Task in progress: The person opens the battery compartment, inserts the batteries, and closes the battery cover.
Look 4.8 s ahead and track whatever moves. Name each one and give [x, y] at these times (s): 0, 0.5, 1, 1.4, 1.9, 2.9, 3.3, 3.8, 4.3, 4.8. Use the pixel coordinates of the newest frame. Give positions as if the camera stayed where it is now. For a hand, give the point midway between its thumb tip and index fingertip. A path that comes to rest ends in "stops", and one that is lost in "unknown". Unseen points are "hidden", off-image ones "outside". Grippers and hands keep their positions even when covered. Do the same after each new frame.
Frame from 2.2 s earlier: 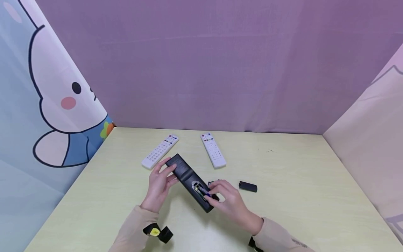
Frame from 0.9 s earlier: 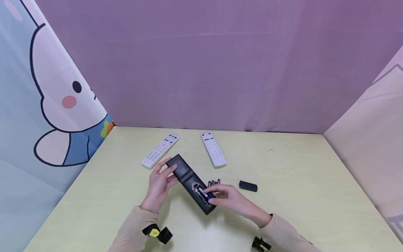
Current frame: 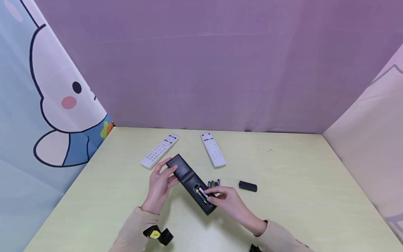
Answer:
right hand: [204, 196] [204, 197] [206, 196] [214, 194] [226, 189] [238, 184] [239, 184] [239, 186] [238, 185] [235, 182]

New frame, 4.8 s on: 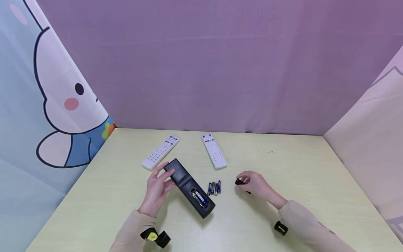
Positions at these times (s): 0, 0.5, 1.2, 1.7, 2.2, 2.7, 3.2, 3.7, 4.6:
black remote control: [189, 187] [190, 187] [192, 185] [194, 184] stops
blue and silver battery: [201, 197] [202, 197] [205, 194] [208, 193] [208, 191] [206, 188] hidden hidden hidden
black battery cover: [242, 185] [235, 185] [225, 184] [218, 184] [215, 187] [216, 189] [214, 190] [212, 192] [210, 194]
right hand: [236, 183] [230, 180] [222, 179] [216, 183] [211, 185] [209, 188] [206, 189] [204, 190] [202, 196]

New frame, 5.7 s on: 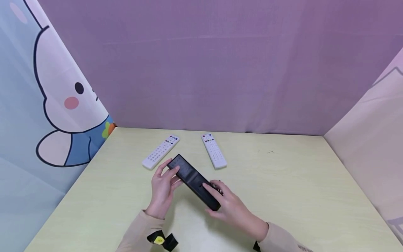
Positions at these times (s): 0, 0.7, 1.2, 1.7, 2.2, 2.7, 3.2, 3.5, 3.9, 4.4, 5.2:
black remote control: [194, 181] [194, 180] [194, 181] [195, 181] [193, 184] [190, 183] [178, 181] [164, 180] [149, 177] [136, 176] [122, 174]
left hand: [174, 164] [171, 163] [174, 162] [176, 161] [174, 163] [171, 162] [161, 160] [150, 158] [140, 153] [131, 151] [126, 151]
right hand: [204, 197] [207, 199] [206, 199] [208, 197] [207, 198] [207, 200] [219, 199] [233, 193] [246, 188] [256, 187] [258, 188]

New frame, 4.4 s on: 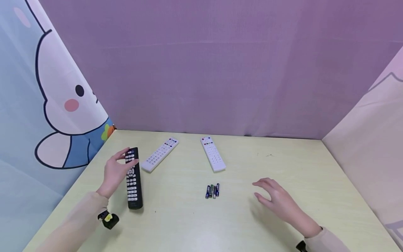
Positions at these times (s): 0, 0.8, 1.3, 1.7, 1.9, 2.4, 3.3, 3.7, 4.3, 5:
black remote control: [133, 178] [120, 176] [120, 177] [121, 176] [121, 177] [120, 178] [114, 179] stops
left hand: [130, 153] [125, 153] [128, 156] [132, 162] [133, 163] [132, 166] [151, 155] [159, 155] [159, 159] [160, 160]

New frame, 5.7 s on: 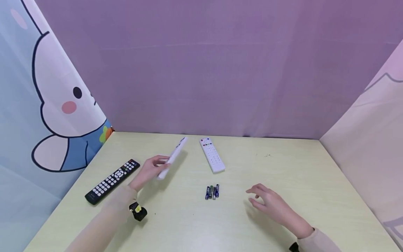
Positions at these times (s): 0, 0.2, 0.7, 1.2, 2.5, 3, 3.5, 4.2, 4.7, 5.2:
long white remote control: [173, 157] [177, 157] [183, 157] [191, 158] [192, 162] [193, 164] [194, 165] [190, 174] [191, 174] [193, 177]
left hand: [168, 162] [171, 162] [177, 164] [184, 166] [192, 173] [194, 176] [195, 176] [169, 158] [170, 159] [172, 163]
right hand: [247, 197] [246, 196] [239, 196] [228, 195] [206, 193] [203, 193] [204, 191] [205, 197] [208, 199] [210, 200]

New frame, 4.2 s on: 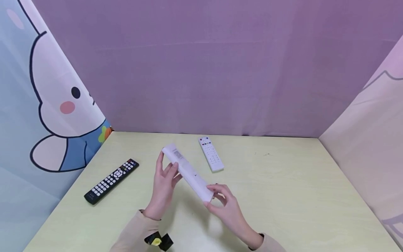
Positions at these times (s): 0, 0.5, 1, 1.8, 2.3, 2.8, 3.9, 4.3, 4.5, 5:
long white remote control: [188, 174] [190, 174] [192, 176] [195, 179] [195, 180] [196, 180] [194, 181] stops
white battery cover: [203, 188] [204, 187] [207, 190] [210, 193] [210, 196] [210, 196] [211, 197] [212, 196] stops
left hand: [168, 157] [168, 158] [170, 162] [174, 165] [175, 166] [176, 166] [177, 168] stops

